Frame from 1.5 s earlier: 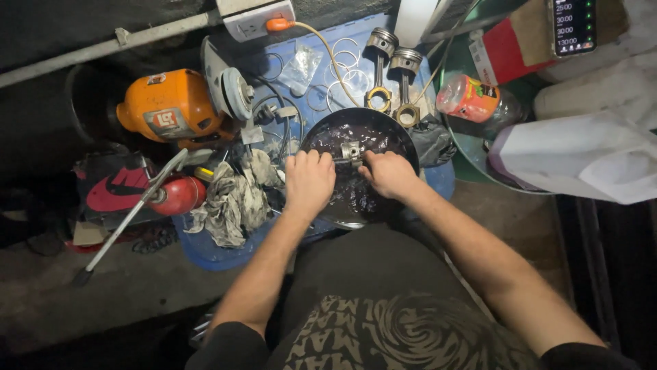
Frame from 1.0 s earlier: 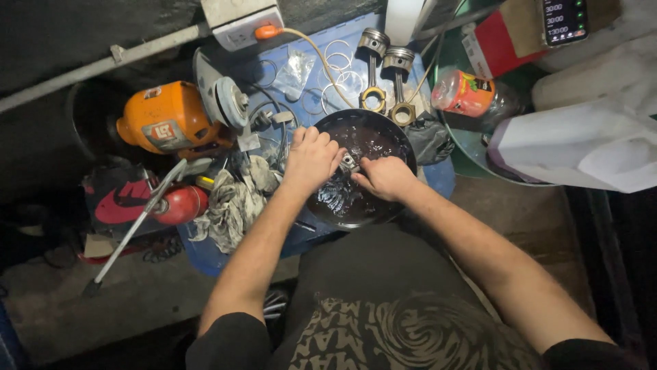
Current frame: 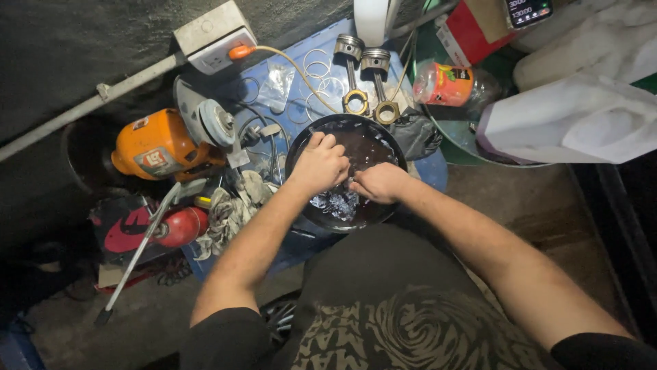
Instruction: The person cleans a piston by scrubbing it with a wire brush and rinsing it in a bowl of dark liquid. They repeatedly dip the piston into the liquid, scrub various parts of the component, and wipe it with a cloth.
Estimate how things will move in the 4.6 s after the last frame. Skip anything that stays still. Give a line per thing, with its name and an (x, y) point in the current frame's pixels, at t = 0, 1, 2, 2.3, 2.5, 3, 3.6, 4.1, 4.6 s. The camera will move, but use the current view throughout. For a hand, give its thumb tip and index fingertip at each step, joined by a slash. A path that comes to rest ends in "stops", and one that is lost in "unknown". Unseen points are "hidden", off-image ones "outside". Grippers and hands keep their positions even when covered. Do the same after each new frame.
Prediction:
small wire brush: (335, 168) (342, 170) (343, 171) (312, 132) hidden hidden hidden hidden hidden
left hand: (348, 166)/(338, 166) (340, 157)/(331, 159) (346, 158)/(335, 164) (348, 161)/(337, 165) (353, 168)/(343, 172) (341, 157)/(329, 161) (332, 143)/(328, 147) (352, 170)/(341, 169) (344, 160)/(332, 163)

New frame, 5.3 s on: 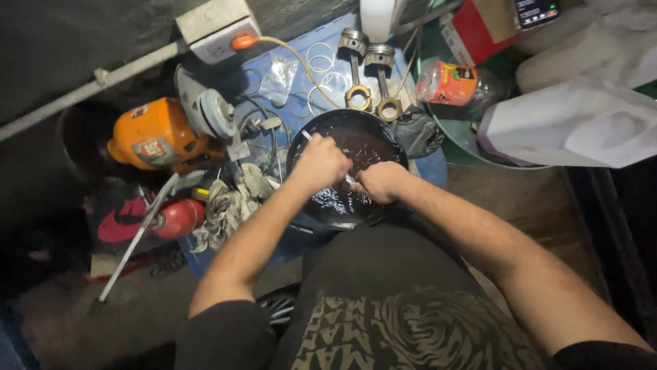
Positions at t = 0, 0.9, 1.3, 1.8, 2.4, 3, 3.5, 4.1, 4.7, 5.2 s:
piston with connecting rod: (349, 184) (342, 184) (348, 189) (337, 180) (337, 166) (335, 155) stops
small wire brush: (309, 137) (306, 134) (316, 140) (328, 181) (309, 160) stops
thin screwdriver: hidden hidden hidden (278, 176) (282, 197) (310, 186) (310, 180) stops
left hand: (349, 167)/(340, 171) (344, 164)/(332, 166) (352, 179)/(341, 178) (327, 152)/(318, 138) (292, 214)/(285, 210) (292, 215)/(298, 195) (294, 205)/(297, 187) (296, 187)/(296, 183) (299, 198)/(301, 183) (298, 200)/(300, 190)
right hand: (352, 184)/(362, 183) (352, 188)/(365, 188) (353, 188)/(365, 185) (353, 187)/(362, 182) (351, 175)/(363, 176) (352, 168)/(365, 168) stops

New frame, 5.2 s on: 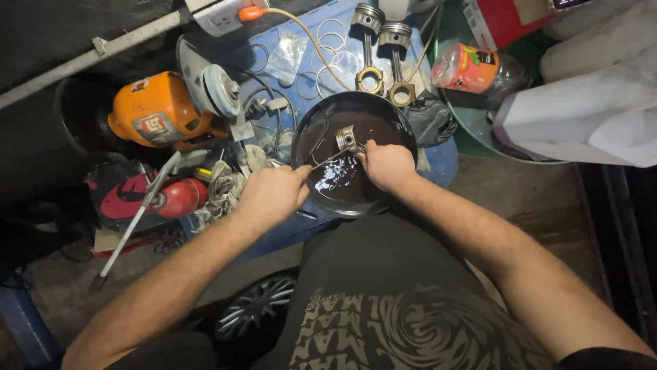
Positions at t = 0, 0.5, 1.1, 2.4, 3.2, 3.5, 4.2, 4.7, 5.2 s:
left hand: (306, 184)/(308, 173) (313, 186)/(308, 185) (307, 188)/(312, 178) (316, 193)/(319, 172) (311, 183)/(313, 168) (320, 176)/(315, 172) (309, 185)/(312, 175) (319, 179)/(323, 173) (313, 188)/(315, 181)

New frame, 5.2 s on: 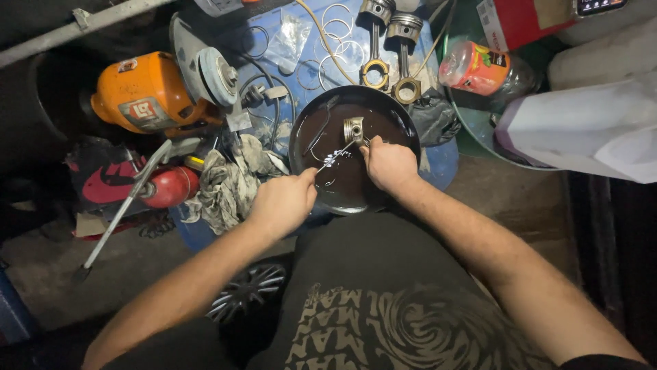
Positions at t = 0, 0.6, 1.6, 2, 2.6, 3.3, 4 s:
left hand: (311, 185)/(313, 178) (310, 196)/(315, 175) (320, 196)/(320, 175) (313, 190)/(316, 177) (311, 189)/(319, 169) (308, 179)/(314, 165) (310, 175)/(310, 158)

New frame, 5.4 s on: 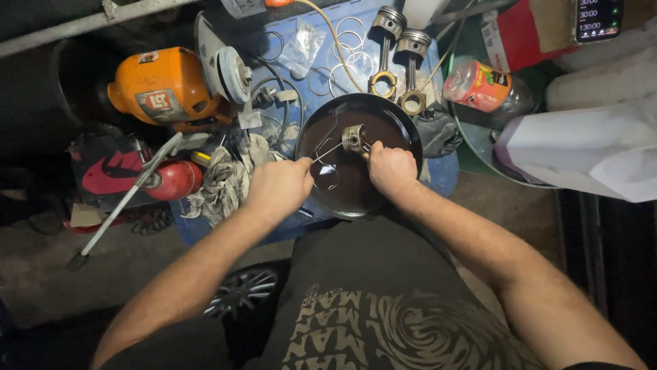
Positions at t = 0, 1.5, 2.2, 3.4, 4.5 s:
thin screwdriver: (320, 156) (283, 175) (283, 175) hidden hidden
left hand: (305, 171)/(309, 166) (365, 196)/(348, 159) (330, 149)/(341, 126) (346, 171)/(343, 152) (318, 213)/(322, 198)
right hand: (368, 156)/(381, 157) (340, 185)/(330, 153) (432, 135)/(362, 117) (360, 176)/(364, 156) (357, 130)/(312, 143)

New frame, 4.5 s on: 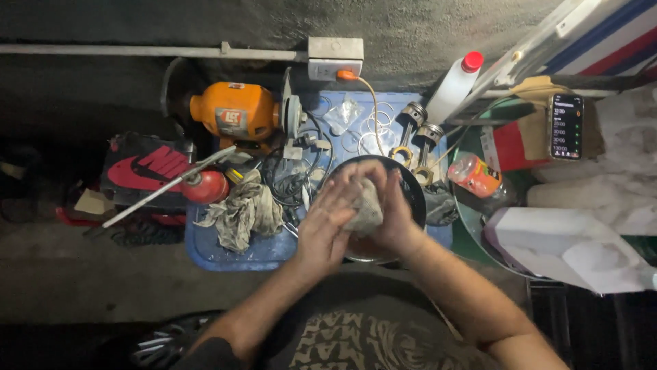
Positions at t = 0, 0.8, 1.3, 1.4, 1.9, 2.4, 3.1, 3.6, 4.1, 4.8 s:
small gray cloth: (364, 207) (346, 193) (347, 204) (347, 208) (353, 211) (375, 180) (340, 186) (362, 196) (339, 193) (320, 186)
left hand: (354, 222)/(358, 213) (338, 192)/(341, 170) (338, 195)/(337, 178) (338, 200)/(338, 182) (345, 204)/(348, 183) (377, 200)/(369, 160) (338, 189)/(338, 176) (362, 193)/(366, 189) (387, 233)/(392, 220) (329, 189)/(327, 173)
right hand: (396, 168)/(355, 173) (347, 213)/(337, 172) unknown

